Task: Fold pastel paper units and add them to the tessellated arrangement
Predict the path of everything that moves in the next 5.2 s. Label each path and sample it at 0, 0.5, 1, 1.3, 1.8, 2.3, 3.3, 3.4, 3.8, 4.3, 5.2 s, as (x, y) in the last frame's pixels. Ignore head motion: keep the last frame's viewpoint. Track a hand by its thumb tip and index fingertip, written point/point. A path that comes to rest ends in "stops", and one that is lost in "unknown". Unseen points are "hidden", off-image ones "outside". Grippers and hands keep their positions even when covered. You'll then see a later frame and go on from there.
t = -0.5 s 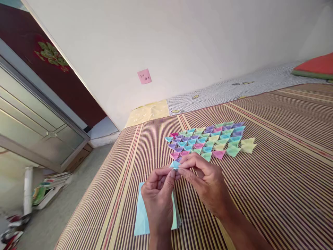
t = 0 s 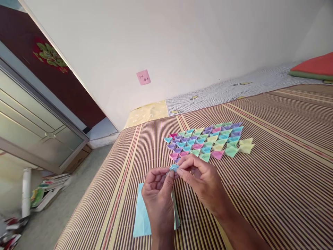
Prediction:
left hand: (174, 171)/(168, 171) (173, 170)/(168, 166) (174, 170)/(176, 176) (171, 166)/(174, 171) (175, 171)/(171, 170) (178, 169)/(177, 170) (179, 169)/(176, 172) (179, 169)/(176, 172) (177, 170)/(178, 172) (177, 170)/(177, 170) (175, 169)/(176, 169)
right hand: (179, 169)/(180, 173) (180, 168)/(182, 170) (178, 168)/(176, 174) (182, 164)/(176, 171) (182, 168)/(174, 167) (184, 166)/(176, 162) (181, 170)/(180, 168) (184, 169)/(180, 169) (189, 166)/(180, 165) (185, 166)/(178, 169) (183, 168)/(178, 171)

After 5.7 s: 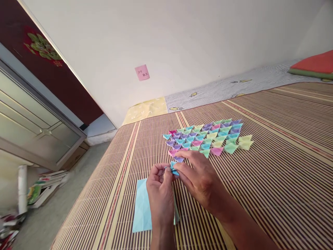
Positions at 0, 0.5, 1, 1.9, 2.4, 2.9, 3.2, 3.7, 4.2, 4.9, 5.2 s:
small blue origami boat: (174, 168) (175, 169) (175, 168) (179, 170) (174, 169) (175, 171) (177, 170) (181, 173) (184, 180) (178, 180) (173, 177)
left hand: (170, 165)/(170, 167) (176, 169)/(173, 167) (172, 164)/(171, 167) (176, 167)/(176, 170) (170, 165)/(169, 168) (171, 166)/(168, 169) (175, 164)/(172, 168) (179, 166)/(175, 169) (180, 164)/(183, 163) (172, 166)/(176, 162) (166, 165)/(175, 161)
right hand: (180, 168)/(173, 168) (184, 162)/(178, 166) (183, 162)/(180, 169) (184, 165)/(182, 170) (182, 166)/(178, 173) (181, 167)/(180, 173) (183, 166)/(182, 172) (183, 168)/(182, 172) (181, 171)/(177, 173) (177, 173)/(176, 180) (178, 176)/(175, 177)

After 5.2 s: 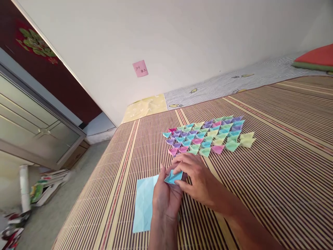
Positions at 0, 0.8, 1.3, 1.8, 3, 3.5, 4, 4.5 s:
small blue origami boat: (174, 177) (172, 174) (175, 181) (178, 182) (174, 177) (275, 120) (251, 124) (247, 127)
left hand: (166, 165)/(175, 161) (162, 167)/(170, 160) (170, 166)/(178, 161) (172, 166)/(181, 158) (164, 165)/(169, 154) (142, 165)/(142, 158) (144, 165)/(145, 159) (145, 165)/(146, 160)
right hand: (179, 177)/(176, 178) (173, 174)/(178, 185) (181, 175)/(181, 184) (178, 174)/(175, 180) (177, 171)/(173, 178) (277, 118)/(274, 122) (244, 122)/(244, 117) (241, 127)/(240, 122)

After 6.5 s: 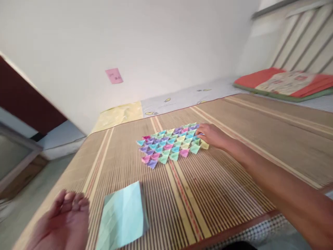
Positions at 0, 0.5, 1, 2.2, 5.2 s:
light blue paper sheet: (122, 215) (122, 215) (122, 215) (145, 181) (178, 215)
left hand: (55, 208)/(52, 200) (20, 227)/(29, 218) (40, 215)/(49, 207) (126, 187)/(125, 192) unknown
right hand: (197, 136)/(196, 139) outside/(118, 224) outside/(126, 228) (151, 169)/(154, 173) unknown

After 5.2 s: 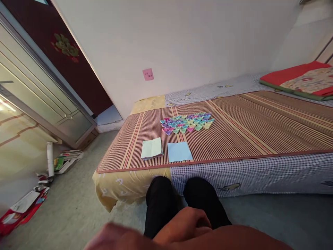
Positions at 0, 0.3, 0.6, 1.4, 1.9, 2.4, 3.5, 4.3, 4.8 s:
light blue paper sheet: (179, 151) (179, 151) (179, 151) (183, 169) (187, 182) (186, 188) (170, 176) (176, 178) (186, 189)

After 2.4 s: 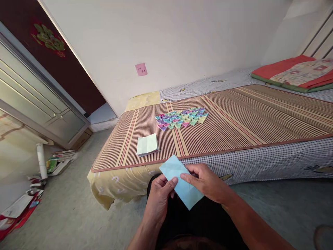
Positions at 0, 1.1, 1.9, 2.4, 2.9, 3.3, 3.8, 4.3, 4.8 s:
light blue paper sheet: (181, 181) (165, 171) (171, 172) (181, 183) (172, 178) (171, 180) (182, 191) (174, 184) (178, 189)
left hand: (177, 177)/(177, 182) (166, 173)/(171, 174) (164, 175)/(167, 179) (176, 185)/(172, 185) (172, 180)/(170, 178) (170, 181)/(170, 177) (177, 190)/(182, 183) (171, 184)/(173, 181) (169, 178)/(171, 172)
right hand: (179, 175)/(184, 183) (180, 172)/(182, 179) (178, 174)/(180, 181) (183, 173)/(175, 168) (178, 181)/(187, 190) (185, 172)/(187, 180) (173, 182)/(175, 185) (181, 186)/(178, 186) (178, 177)/(179, 183)

